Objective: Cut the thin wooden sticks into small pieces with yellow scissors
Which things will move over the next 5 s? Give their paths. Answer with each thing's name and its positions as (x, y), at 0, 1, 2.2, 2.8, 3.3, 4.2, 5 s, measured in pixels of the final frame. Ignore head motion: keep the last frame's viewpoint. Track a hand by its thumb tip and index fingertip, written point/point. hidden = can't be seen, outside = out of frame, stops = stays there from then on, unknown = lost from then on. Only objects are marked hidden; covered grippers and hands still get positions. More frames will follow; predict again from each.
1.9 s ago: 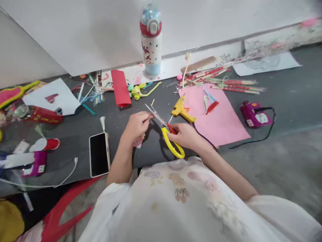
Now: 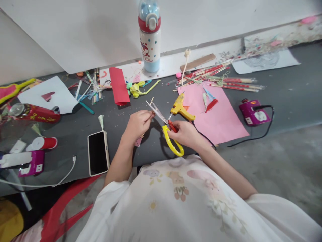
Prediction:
left hand: (155, 117)/(154, 122) (154, 119)/(151, 127) (156, 118)/(151, 127) (153, 114)/(152, 120) (155, 119)/(152, 128) (156, 120)/(152, 129) (155, 116)/(155, 116)

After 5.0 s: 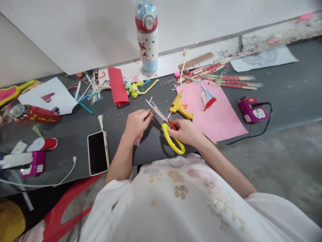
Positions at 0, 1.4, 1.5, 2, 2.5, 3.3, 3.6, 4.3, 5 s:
thin wooden stick: (152, 112) (154, 119) (154, 119) (151, 114) (150, 114) (151, 114) stops
left hand: (153, 115)/(153, 115) (154, 119)/(154, 127) (154, 119)/(155, 126) (152, 115)/(147, 124) (151, 114)/(150, 118) (152, 115)/(152, 117) (153, 116)/(151, 122) stops
right hand: (167, 130)/(175, 133) (167, 134)/(173, 127) (167, 134)/(173, 126) (167, 133)/(176, 133) (167, 132)/(174, 130) (164, 136)/(169, 127) (165, 133)/(173, 130) (167, 133)/(175, 133) (165, 132)/(173, 130)

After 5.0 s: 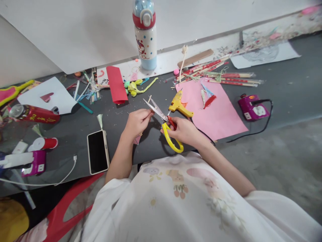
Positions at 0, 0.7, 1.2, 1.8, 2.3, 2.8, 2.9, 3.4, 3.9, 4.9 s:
left hand: (153, 114)/(151, 121) (153, 114)/(152, 120) (152, 113)/(148, 122) (150, 115)/(147, 123) (152, 117)/(149, 124) (153, 118)/(153, 123) (152, 117)/(152, 124) (153, 114)/(154, 119) (155, 114)/(155, 114) (156, 116)/(156, 118)

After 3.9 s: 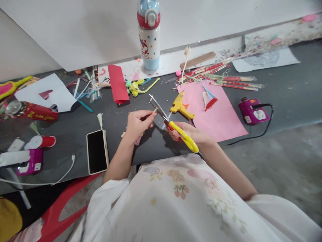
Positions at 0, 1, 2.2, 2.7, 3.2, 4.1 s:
left hand: (157, 115)/(156, 115) (158, 116)/(158, 119) (158, 116)/(156, 122) (156, 115)/(151, 124) (157, 118)/(153, 127) (154, 114)/(151, 121)
right hand: (171, 132)/(170, 133) (167, 133)/(172, 134) (167, 128)/(172, 134) (166, 132)/(174, 135) (165, 133)/(173, 132) (164, 137)/(168, 133)

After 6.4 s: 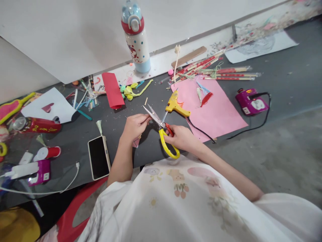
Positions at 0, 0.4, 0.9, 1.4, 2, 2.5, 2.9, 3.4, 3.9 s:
left hand: (150, 119)/(151, 122) (149, 119)/(149, 127) (150, 119)/(151, 122) (151, 120)/(148, 129) (151, 120)/(147, 132) (149, 118)/(145, 129) (149, 117)/(145, 127) (149, 115)/(146, 127) (149, 115)/(147, 124)
right hand: (163, 136)/(171, 137) (161, 137)/(170, 137) (162, 136)/(169, 138) (161, 137)/(168, 136) (159, 138)/(168, 136) (162, 137)/(169, 138) (162, 137)/(170, 138) (159, 140)/(169, 134) (158, 143)/(165, 127)

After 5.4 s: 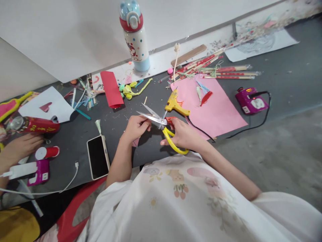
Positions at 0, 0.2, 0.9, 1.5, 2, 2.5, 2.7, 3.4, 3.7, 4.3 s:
thin wooden stick: (149, 121) (149, 121) (151, 118) (150, 114) (149, 114) (151, 116) (151, 115) (149, 116) (148, 115) (150, 117)
right hand: (162, 140)/(168, 126) (162, 141)/(166, 126) (158, 138)/(166, 128) (157, 129)/(169, 134) (156, 129)/(169, 135) (155, 130)/(168, 133) (155, 129)/(168, 133) (157, 135)/(168, 134) (160, 134)/(167, 136) (160, 133)/(168, 136)

